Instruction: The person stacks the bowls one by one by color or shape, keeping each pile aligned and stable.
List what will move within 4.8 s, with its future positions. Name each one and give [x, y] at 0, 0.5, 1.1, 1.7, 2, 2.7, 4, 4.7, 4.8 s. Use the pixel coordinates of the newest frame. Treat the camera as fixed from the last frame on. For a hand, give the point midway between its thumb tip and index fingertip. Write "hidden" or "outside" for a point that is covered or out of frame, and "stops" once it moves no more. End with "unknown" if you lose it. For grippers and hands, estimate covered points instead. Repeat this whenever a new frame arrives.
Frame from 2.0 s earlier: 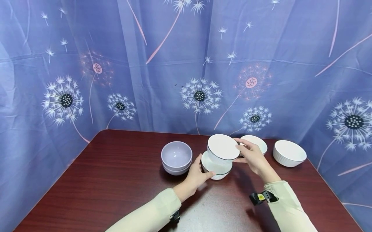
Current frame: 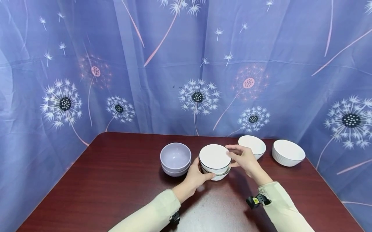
right hand: [228, 149] [228, 153] [230, 153] [248, 148] [259, 144] [266, 146] [266, 149] [263, 144] [262, 143]

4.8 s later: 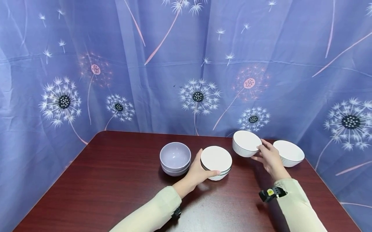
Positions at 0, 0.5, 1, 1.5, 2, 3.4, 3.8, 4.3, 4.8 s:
white ribbed bowl with dark rim: [246, 144] [240, 142] [235, 140] [230, 140] [224, 143] [215, 154] [215, 155] stops
right hand: [262, 143] [255, 139] [251, 136] [246, 136] [239, 137] [229, 145] [229, 146] [229, 148] [234, 149]

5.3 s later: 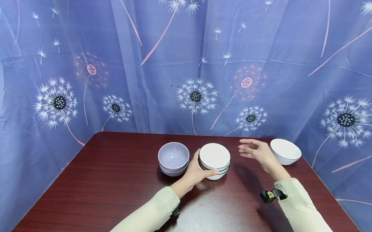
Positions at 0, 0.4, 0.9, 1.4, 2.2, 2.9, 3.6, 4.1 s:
right hand: [242, 144] [253, 143] [267, 142] [282, 142] [300, 145] [302, 152] [298, 153] [298, 153]

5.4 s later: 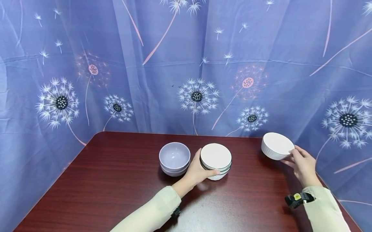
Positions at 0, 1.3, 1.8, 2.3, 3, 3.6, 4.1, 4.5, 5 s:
white ribbed bowl with dark rim: [277, 146] [254, 140] [244, 140] [235, 140] [223, 142] [216, 147] [215, 149] stops
right hand: [293, 149] [268, 139] [258, 137] [249, 135] [237, 136] [231, 139] [229, 141] [230, 142] [230, 144]

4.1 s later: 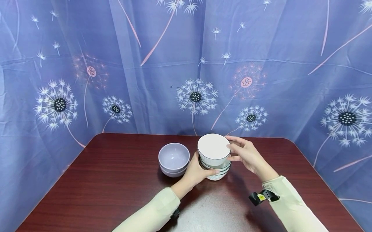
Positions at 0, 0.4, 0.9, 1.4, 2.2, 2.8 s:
right hand: [228, 141] [229, 142] [229, 144] [229, 145] [230, 148] [231, 148]

